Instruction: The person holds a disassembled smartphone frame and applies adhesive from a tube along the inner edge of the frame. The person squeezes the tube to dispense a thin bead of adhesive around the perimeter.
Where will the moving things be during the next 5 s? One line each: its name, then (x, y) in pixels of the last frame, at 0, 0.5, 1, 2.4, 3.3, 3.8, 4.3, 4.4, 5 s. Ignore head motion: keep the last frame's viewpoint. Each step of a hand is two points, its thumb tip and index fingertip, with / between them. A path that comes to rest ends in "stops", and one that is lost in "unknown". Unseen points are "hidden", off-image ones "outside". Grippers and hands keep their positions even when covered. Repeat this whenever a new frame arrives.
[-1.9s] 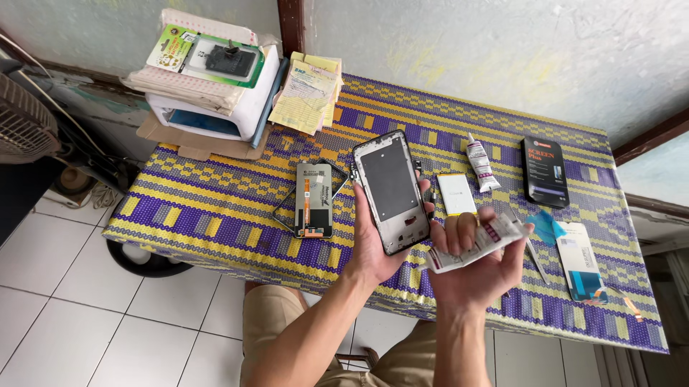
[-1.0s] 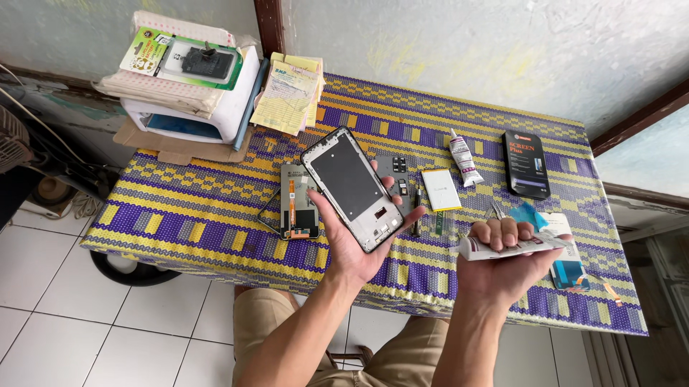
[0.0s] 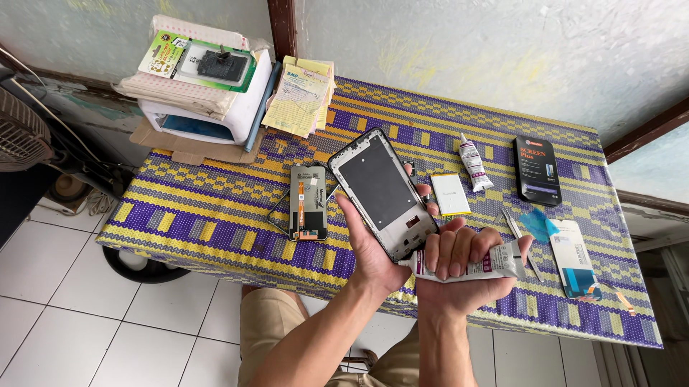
large silver and purple adhesive tube: (468, 264) (467, 261) (465, 260) (466, 257) (466, 255) (463, 255) (464, 254) (463, 254) (462, 246)
left hand: (334, 205)/(410, 172) (334, 204)/(409, 172) (335, 205)/(410, 174) (336, 201)/(413, 173) (344, 199)/(418, 175) (342, 197)/(416, 174) (343, 195)/(417, 174) (343, 195)/(418, 173) (349, 192)/(424, 174)
right hand: (524, 253)/(478, 268) (526, 246)/(475, 268) (527, 243)/(472, 267) (529, 237)/(474, 265) (529, 231)/(473, 261) (527, 228)/(471, 260) (529, 227)/(471, 259) (527, 224)/(472, 257) (519, 212)/(468, 251)

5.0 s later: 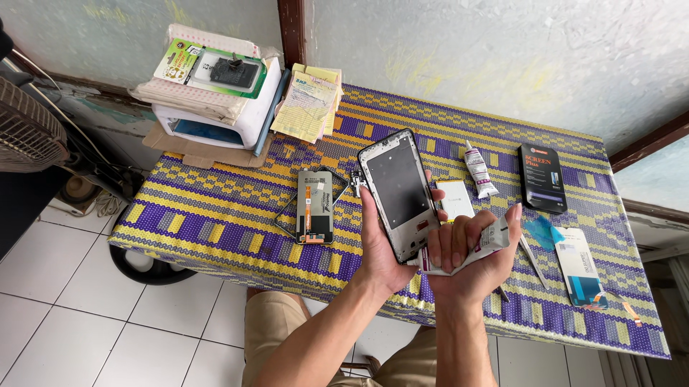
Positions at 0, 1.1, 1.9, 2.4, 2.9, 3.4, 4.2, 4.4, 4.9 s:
right hand: (523, 218)/(473, 255) (519, 211)/(470, 249) (519, 206)/(471, 245) (522, 205)/(472, 245) (524, 205)/(474, 245) (524, 206)/(476, 245) (529, 206)/(479, 245) stops

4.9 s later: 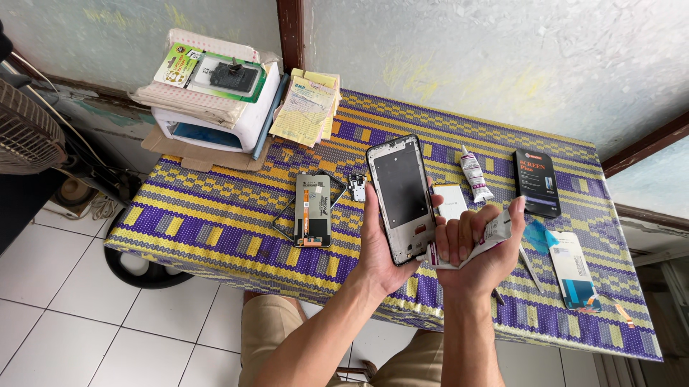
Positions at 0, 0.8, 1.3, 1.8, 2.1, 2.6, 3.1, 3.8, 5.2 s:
large silver and purple adhesive tube: (472, 243) (476, 242) (475, 241) (477, 240) (477, 241) (479, 240) (481, 240) (486, 238) (488, 235)
right hand: (527, 208)/(478, 247) (533, 209)/(482, 247) (531, 207)/(482, 247) (533, 206)/(484, 246) (535, 206)/(485, 246) (535, 205)/(485, 245) (539, 204)/(488, 245) (545, 203)/(493, 241) (548, 199)/(495, 238)

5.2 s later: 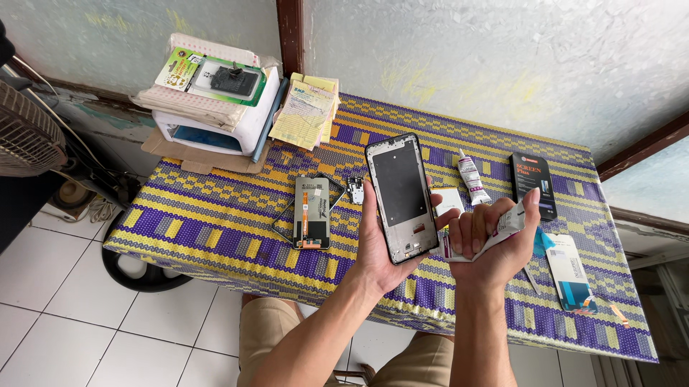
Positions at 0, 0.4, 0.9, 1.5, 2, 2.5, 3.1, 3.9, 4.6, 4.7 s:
black and silver smartphone frame: (402, 198) (402, 198) (405, 198) (408, 196) (407, 196) (412, 194) (419, 197) stops
large silver and purple adhesive tube: (484, 235) (486, 234) (487, 231) (482, 225) (475, 220) (464, 214) (456, 215) stops
left hand: (367, 189)/(428, 186) (366, 188)/(428, 184) (370, 185)/(430, 187) (377, 179)/(435, 190) (379, 176)/(434, 189) (391, 178)/(438, 192) (402, 181)/(443, 199) (406, 182)/(445, 203) stops
right hand: (543, 200)/(492, 238) (544, 198)/(493, 237) (542, 196)/(493, 235) (526, 183)/(485, 228) (512, 172)/(476, 222) (487, 165)/(459, 219) (471, 163)/(449, 220) stops

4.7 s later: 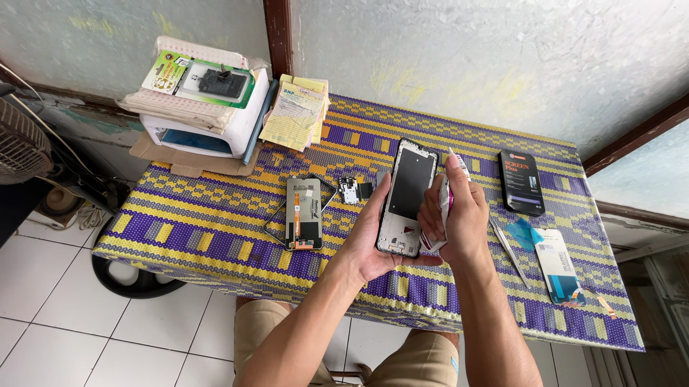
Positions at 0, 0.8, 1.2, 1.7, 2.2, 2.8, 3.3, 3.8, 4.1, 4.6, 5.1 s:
right hand: (454, 160)/(437, 217) (456, 157)/(439, 214) (457, 156)/(439, 214) (457, 155)/(439, 212) (458, 154)/(439, 211) (459, 152)/(440, 208) stops

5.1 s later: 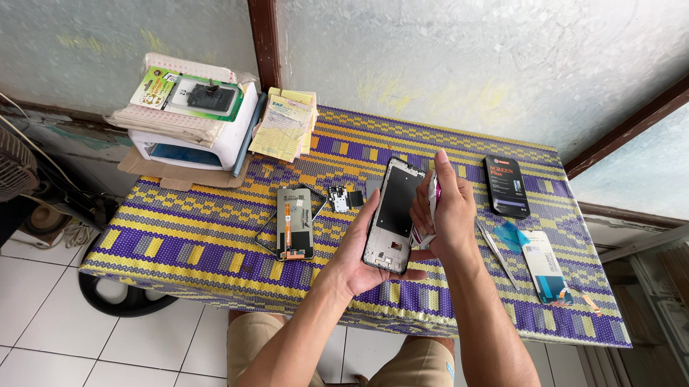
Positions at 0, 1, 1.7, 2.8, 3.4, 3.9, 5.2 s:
large silver and purple adhesive tube: (432, 206) (434, 202) (434, 200) (429, 198) (432, 197) (434, 195) (435, 188)
right hand: (442, 156)/(425, 210) (444, 151)/(428, 206) (442, 149)/(425, 205) (440, 149)/(423, 202) (443, 146)/(424, 200) (446, 144)/(427, 198) (447, 138)/(429, 192)

